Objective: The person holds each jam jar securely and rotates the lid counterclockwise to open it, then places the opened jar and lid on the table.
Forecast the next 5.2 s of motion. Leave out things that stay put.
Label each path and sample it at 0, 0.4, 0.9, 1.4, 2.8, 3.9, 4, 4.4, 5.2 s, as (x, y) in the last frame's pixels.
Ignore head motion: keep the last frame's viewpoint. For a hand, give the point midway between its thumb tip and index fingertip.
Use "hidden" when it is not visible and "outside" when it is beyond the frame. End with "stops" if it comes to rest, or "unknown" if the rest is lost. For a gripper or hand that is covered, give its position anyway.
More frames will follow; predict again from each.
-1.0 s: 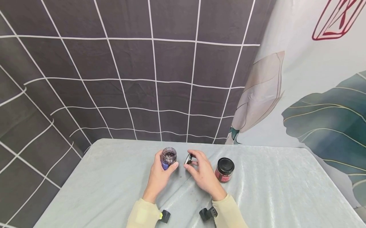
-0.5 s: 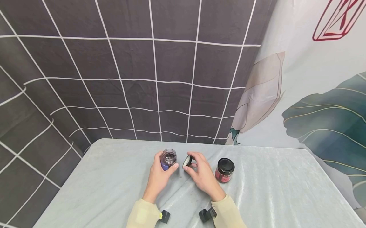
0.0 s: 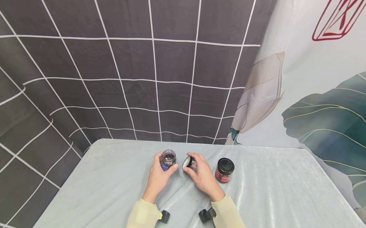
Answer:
black jar lid with white lining: (188, 163) (187, 164) (187, 165) (186, 166) (186, 167) stops
right hand: (188, 162) (188, 163) (187, 164) (187, 165) (187, 166) stops

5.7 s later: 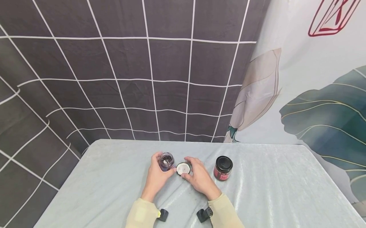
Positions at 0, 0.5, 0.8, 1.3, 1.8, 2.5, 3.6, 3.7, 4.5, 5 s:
left hand: (170, 161) (169, 159) (169, 158) (166, 156) (165, 154) (168, 154) (175, 156) (176, 156) (190, 161) (198, 161)
right hand: (186, 167) (187, 164) (187, 163) (188, 161) (193, 160) (201, 159) (212, 158) (213, 158) (220, 156) (221, 157)

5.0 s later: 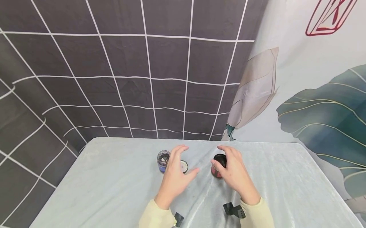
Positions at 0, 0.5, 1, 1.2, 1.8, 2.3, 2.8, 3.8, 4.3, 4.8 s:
left hand: (196, 159) (203, 162) (208, 163) (211, 164) (218, 165) stops

